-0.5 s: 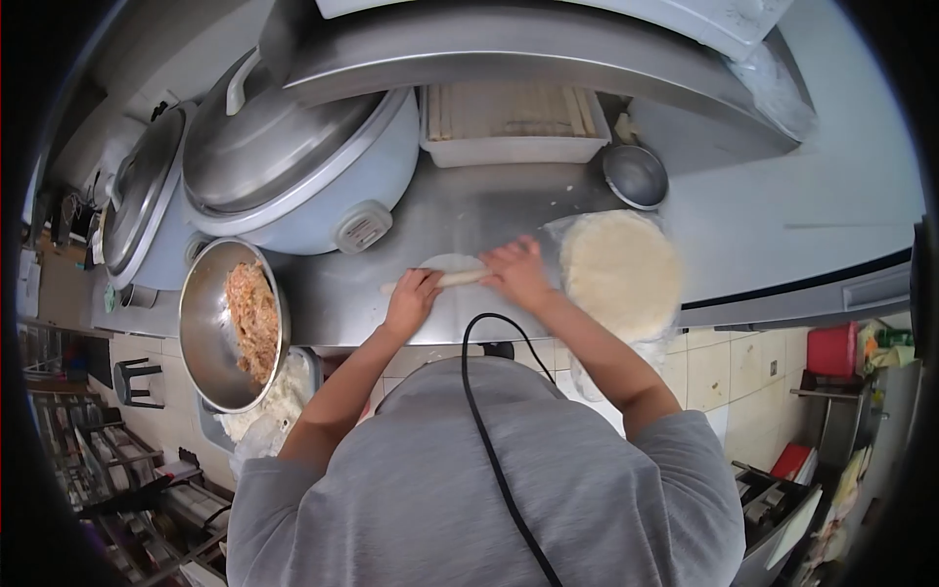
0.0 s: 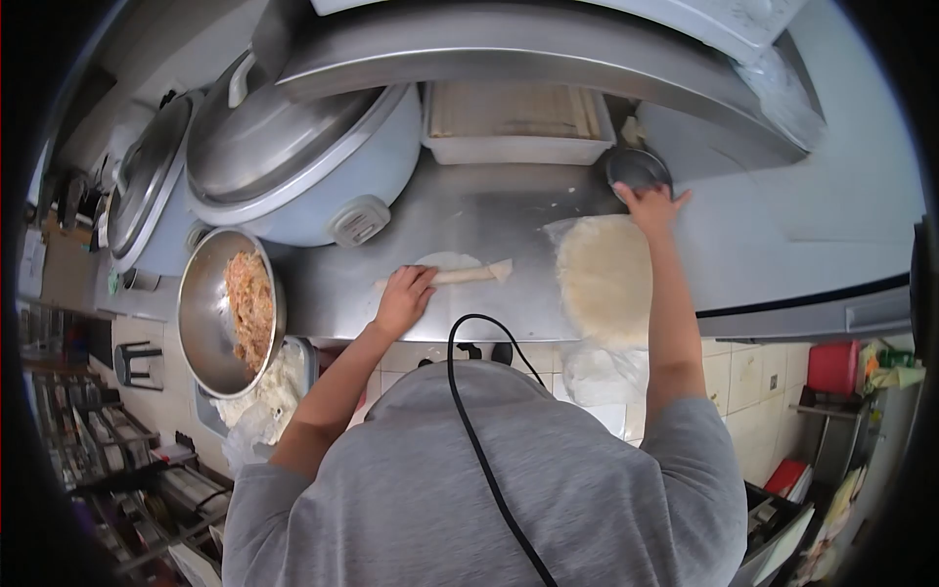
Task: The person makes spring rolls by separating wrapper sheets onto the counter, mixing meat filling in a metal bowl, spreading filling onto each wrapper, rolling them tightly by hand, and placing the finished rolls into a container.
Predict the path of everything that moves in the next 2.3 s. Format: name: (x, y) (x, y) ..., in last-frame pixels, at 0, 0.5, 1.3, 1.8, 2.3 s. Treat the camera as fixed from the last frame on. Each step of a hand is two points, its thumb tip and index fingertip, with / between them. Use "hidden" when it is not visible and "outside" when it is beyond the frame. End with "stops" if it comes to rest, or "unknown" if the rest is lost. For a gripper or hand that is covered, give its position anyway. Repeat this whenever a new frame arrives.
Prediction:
spring roll in a thin wrapper: (448, 276) (430, 282) (425, 282) (437, 266) (439, 253)
left hand: (434, 292)/(435, 271) (409, 292)/(405, 277) (408, 294)/(406, 280) (427, 283)/(428, 257) (431, 264)/(436, 248)
right hand: (615, 196)/(638, 209) (483, 300)/(457, 262) (454, 295)/(429, 257) (465, 276)/(453, 261) (466, 258)/(456, 246)

